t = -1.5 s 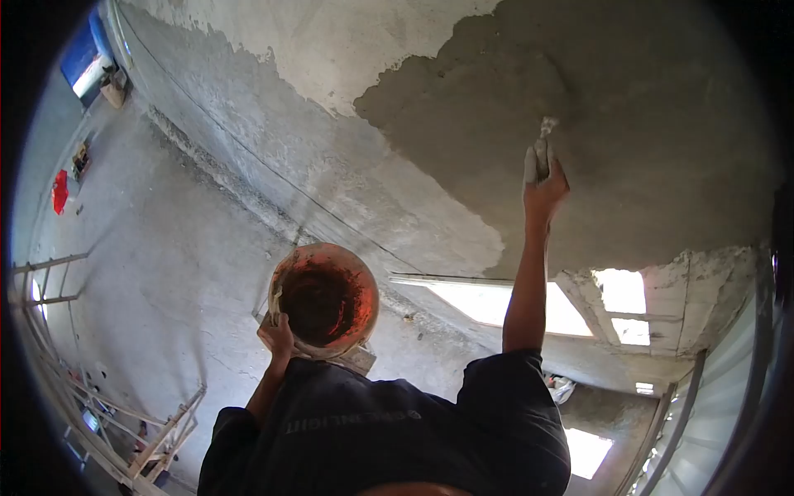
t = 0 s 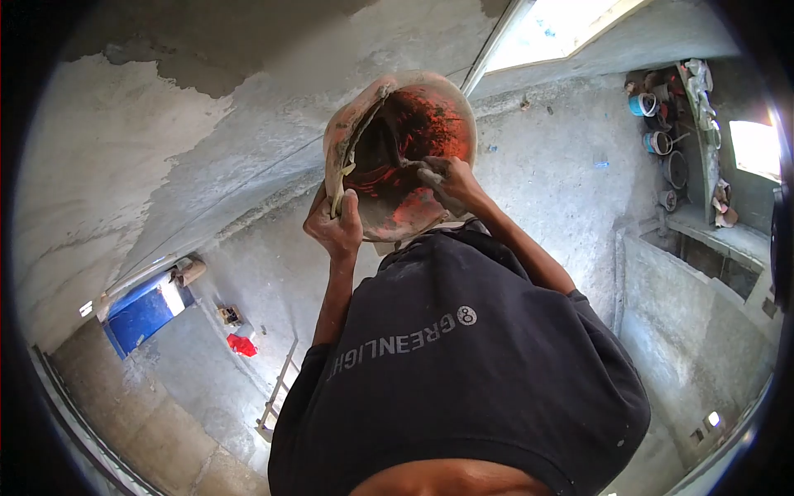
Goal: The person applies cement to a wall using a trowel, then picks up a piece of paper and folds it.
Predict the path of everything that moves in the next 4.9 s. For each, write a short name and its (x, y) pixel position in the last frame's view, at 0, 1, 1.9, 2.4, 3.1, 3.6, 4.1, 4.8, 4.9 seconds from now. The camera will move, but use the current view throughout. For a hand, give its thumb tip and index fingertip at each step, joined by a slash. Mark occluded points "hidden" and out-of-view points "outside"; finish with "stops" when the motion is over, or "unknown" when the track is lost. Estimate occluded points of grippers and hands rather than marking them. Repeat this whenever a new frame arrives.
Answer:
orange cement bucket: (399, 154) (375, 157) (364, 198) stops
cement trowel: (399, 154) (427, 136) outside outside outside outside outside outside outside
left hand: (348, 190)/(340, 185) (333, 198)/(333, 201) (353, 240)/(359, 244) stops
right hand: (424, 170)/(424, 169) (456, 190)/(443, 170) outside outside outside outside outside outside outside

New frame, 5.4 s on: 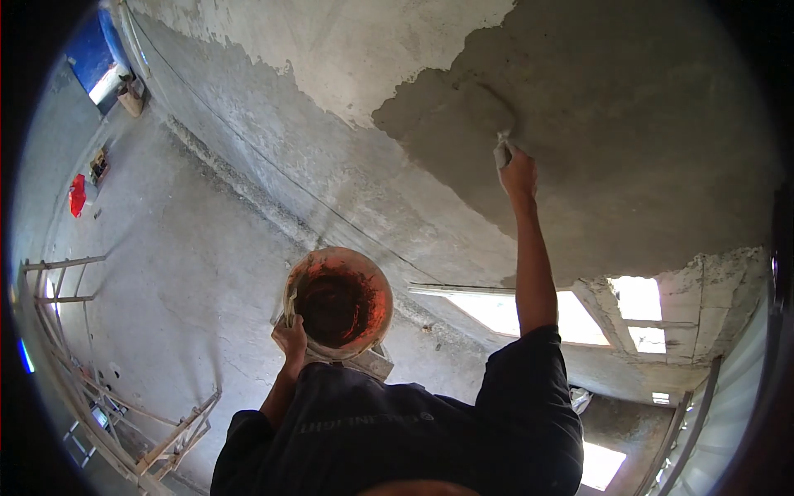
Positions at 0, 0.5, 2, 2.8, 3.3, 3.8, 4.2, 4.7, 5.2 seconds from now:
orange cement bucket: (337, 303) (337, 302) (341, 298) (406, 313) (420, 331) (420, 333) (422, 321) (377, 290) (339, 305)
cement trowel: (498, 123) (468, 124) (430, 284) (395, 308) (399, 315) (390, 320) (415, 336) (455, 287) (484, 134)
left hand: (298, 315)/(295, 322) (297, 316)/(294, 323) (305, 307)/(296, 312) (362, 303)/(354, 294) (395, 304)/(379, 301) (412, 301)/(398, 293) (408, 287)/(394, 277) (331, 292)/(324, 295) (300, 325)/(298, 328)
right hand: (499, 145)/(505, 141) (466, 145)/(475, 143) (430, 314)/(436, 309) (401, 334)/(400, 331) (398, 350)/(407, 334) (399, 347)/(388, 349) (424, 370)/(404, 363) (447, 325)/(454, 309) (476, 171)/(484, 161)

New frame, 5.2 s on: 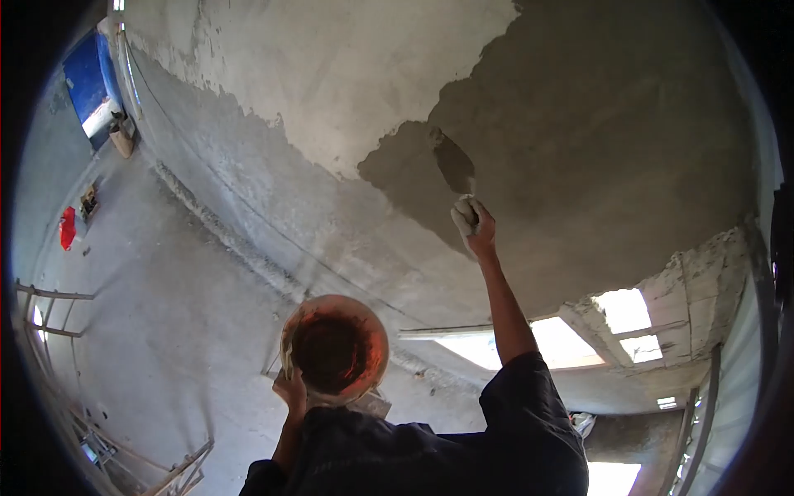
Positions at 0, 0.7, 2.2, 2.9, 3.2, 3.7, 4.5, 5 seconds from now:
cement trowel: (460, 177) (437, 153) (422, 159) (435, 150) (468, 151) (433, 156) (427, 148) (409, 167)
right hand: (455, 212)/(462, 202) (437, 187)/(447, 180) (424, 187)/(433, 184) (437, 179)/(443, 175) (464, 193)/(467, 187) (439, 185)/(444, 179) (429, 178)/(436, 174) (412, 193)/(420, 188)

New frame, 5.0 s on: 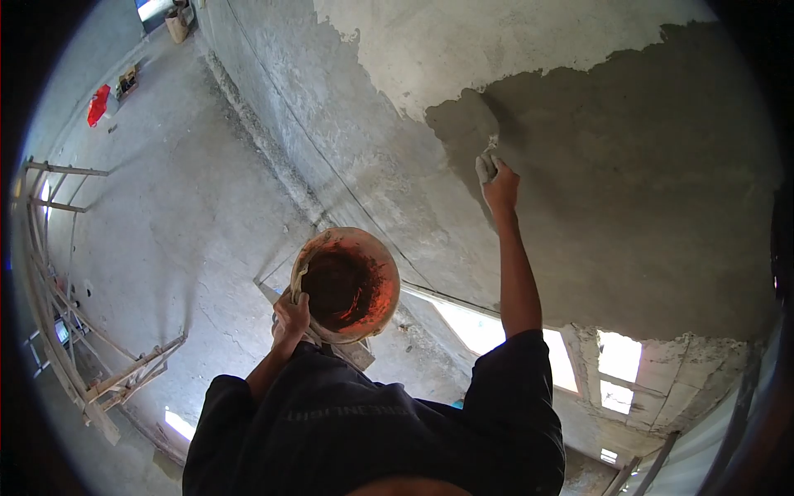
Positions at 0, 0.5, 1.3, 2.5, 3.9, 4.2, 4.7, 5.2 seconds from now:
cement trowel: (486, 131) (533, 122) (545, 126) (503, 139) (510, 156) (538, 148) (523, 152) (515, 160)
right hand: (480, 159)/(489, 157) (515, 156)/(523, 155) (528, 159)/(536, 154) (497, 170)/(504, 166) (505, 182)/(512, 180) (529, 180)/(536, 177) (517, 184)/(524, 184) (509, 188)/(516, 185)

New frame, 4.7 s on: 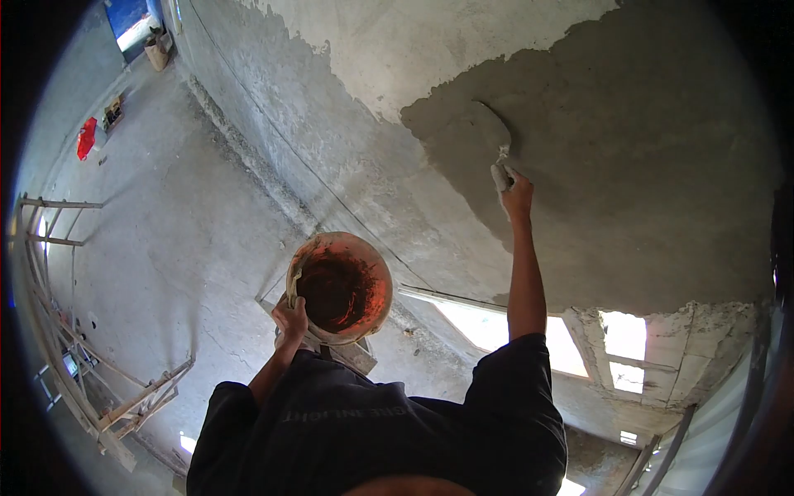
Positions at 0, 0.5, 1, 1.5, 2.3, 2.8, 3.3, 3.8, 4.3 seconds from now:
cement trowel: (498, 140) (490, 148) (484, 139) (508, 129) (537, 121) (561, 86) (576, 106) (607, 72) (620, 88)
right hand: (495, 172)/(503, 171) (487, 176)/(494, 173) (481, 167)/(488, 163) (494, 162)/(500, 161) (529, 160)/(537, 157) (566, 136)/(574, 122) (573, 146)/(582, 141) (599, 109)/(611, 105) (615, 125)/(620, 124)

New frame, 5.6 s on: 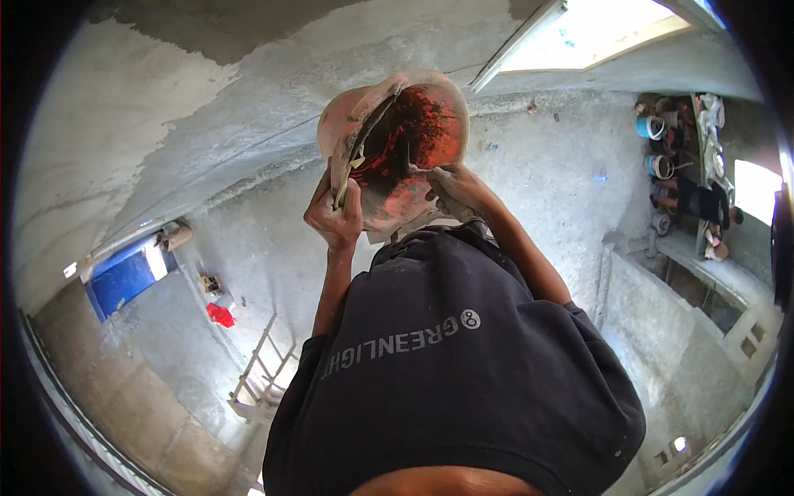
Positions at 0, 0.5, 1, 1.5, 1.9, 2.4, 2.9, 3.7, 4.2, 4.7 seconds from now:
orange cement bucket: (395, 151) (407, 150) (404, 151) (405, 159) (381, 153) (358, 160) (374, 180) (366, 185) stops
cement trowel: (407, 161) (395, 171) (391, 163) (384, 159) (429, 150) (387, 126) outside outside (195, 1) hidden
left hand: (351, 182)/(342, 176) (350, 180)/(345, 181) (345, 185)/(340, 190) (344, 191)/(339, 194) (333, 187)/(335, 189) (329, 197)/(332, 200) (358, 224)/(360, 226) (353, 224)/(358, 227) (349, 227)/(353, 231) (348, 227)/(352, 228)
right hand: (433, 169)/(428, 185) (416, 181)/(417, 193) (415, 177)/(410, 192) (412, 173)/(407, 190) (454, 197)/(449, 188) (408, 160)/(405, 139) outside outside (215, 5)/outside outside

